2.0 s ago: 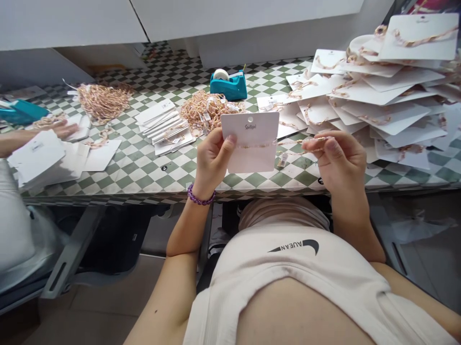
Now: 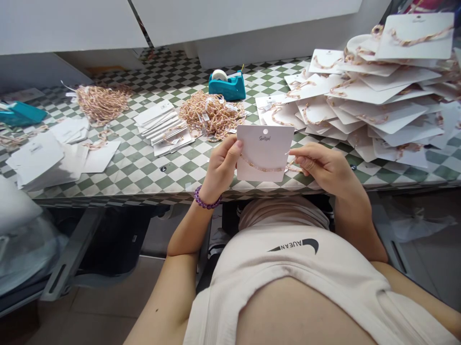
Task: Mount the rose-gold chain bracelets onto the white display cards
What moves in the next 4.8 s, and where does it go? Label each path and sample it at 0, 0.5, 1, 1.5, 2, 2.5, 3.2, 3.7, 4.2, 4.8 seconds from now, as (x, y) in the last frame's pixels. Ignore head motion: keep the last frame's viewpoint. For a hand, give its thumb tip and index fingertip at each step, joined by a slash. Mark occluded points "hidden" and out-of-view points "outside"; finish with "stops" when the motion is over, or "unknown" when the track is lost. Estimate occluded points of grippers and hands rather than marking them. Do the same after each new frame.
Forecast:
white display card: (264, 153) (268, 156) (269, 159) (268, 160) (265, 159) (271, 165) (268, 162) (264, 161) (268, 163) (259, 153)
rose-gold chain bracelet: (265, 169) (267, 174) (269, 178) (268, 182) (267, 179) (269, 185) (267, 182) (266, 183) (265, 180) (261, 177)
left hand: (241, 141)/(248, 148) (245, 143)/(253, 149) (245, 146)/(256, 147) (243, 148)/(248, 154) (243, 151)/(245, 158) (246, 157)/(255, 158) (240, 157)/(251, 160) (236, 157)/(245, 160) (242, 159)/(251, 160) (231, 141)/(245, 138)
right hand: (294, 160)/(284, 156) (296, 158)/(296, 155) (294, 160)/(297, 159) (288, 160)/(287, 162) (291, 158)/(286, 161) (288, 171)/(288, 175) (292, 162)/(287, 163) (290, 166)/(288, 163) (283, 170)/(283, 170) (311, 166)/(304, 161)

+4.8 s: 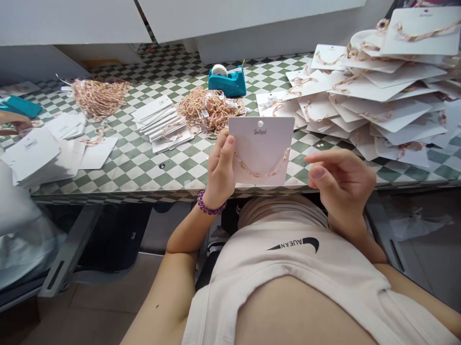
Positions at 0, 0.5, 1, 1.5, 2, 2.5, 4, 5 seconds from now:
white display card: (260, 150) (271, 143) (316, 138) (355, 112) (284, 149) (266, 156) (272, 177) (274, 172)
rose-gold chain bracelet: (261, 175) (273, 170) (299, 161) (319, 138) (279, 165) (263, 170) (273, 178) (272, 174)
left hand: (231, 138)/(246, 135) (250, 146)/(258, 134) (281, 172)/(291, 164) (281, 186)/(267, 185) (275, 170)/(273, 165) (264, 155)/(248, 125) (276, 191)/(278, 154) (278, 189)/(272, 166)
right hand: (313, 164)/(306, 159) (265, 179)/(254, 163) (322, 154)/(315, 154) (355, 135)/(357, 125) (296, 153)/(294, 146) (266, 185)/(288, 129) (280, 192)/(276, 180) (277, 178)/(287, 175)

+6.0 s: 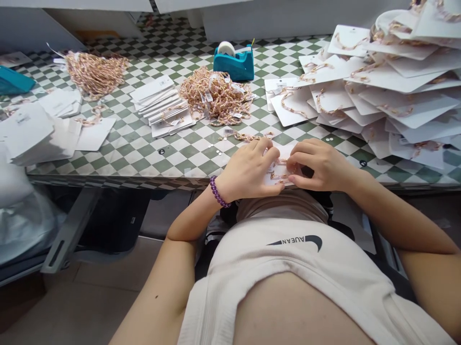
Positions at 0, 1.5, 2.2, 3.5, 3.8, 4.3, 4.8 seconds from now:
white display card: (279, 165) (278, 167) (278, 167) (273, 168) (273, 168) (276, 175) (278, 168)
left hand: (282, 182)/(275, 161) (275, 174)/(268, 173) (272, 169)/(272, 166) (243, 162)/(245, 161) (238, 173)/(241, 177) (294, 158)/(296, 165) (278, 172)/(275, 158)
right hand: (285, 176)/(292, 170) (286, 173)/(290, 173) (287, 171)/(278, 169) (286, 171)/(278, 169) (286, 171)/(277, 169) (284, 168)/(278, 134) (285, 170)/(281, 164)

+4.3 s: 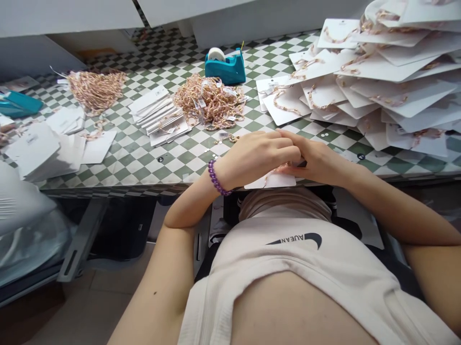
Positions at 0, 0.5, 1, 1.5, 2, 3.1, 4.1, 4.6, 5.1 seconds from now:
rose-gold chain bracelet: (269, 173) (272, 169) (272, 166) (273, 164) stops
piece of clear tape: hidden hidden hidden hidden hidden hidden (236, 52) (244, 67) (260, 96)
left hand: (287, 157)/(290, 163) (274, 172)/(270, 157) (266, 166)/(267, 165) (268, 166)/(267, 169) (268, 166)/(275, 163) (267, 161)/(265, 169) (270, 163)/(267, 170) stops
right hand: (279, 168)/(270, 134) (280, 169)/(276, 164) (284, 162)/(276, 164) (279, 171)/(273, 163) (279, 170)/(276, 166) (215, 49)/(232, 50) (235, 37)/(236, 46) unknown

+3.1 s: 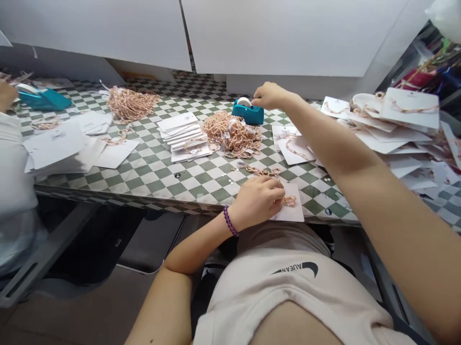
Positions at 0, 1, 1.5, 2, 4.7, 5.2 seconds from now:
piece of clear tape: hidden (259, 103) (268, 117) (285, 144) hidden hidden
right hand: (248, 100)/(258, 103) (260, 94)/(259, 99) unknown

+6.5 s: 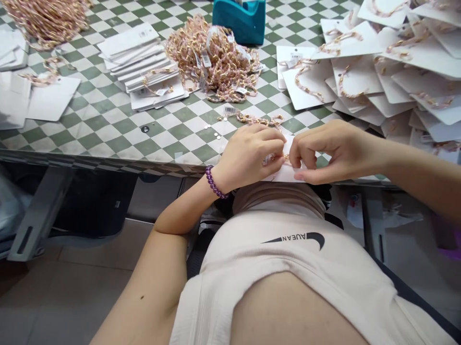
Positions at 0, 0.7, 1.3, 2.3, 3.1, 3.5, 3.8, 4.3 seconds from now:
right hand: (297, 174)/(319, 171) (295, 174)/(300, 174) (297, 170)/(303, 169) (289, 163)/(298, 168) (287, 155)/(295, 150) (285, 155)/(293, 146) (289, 154)/(296, 134) (295, 171)/(283, 160)

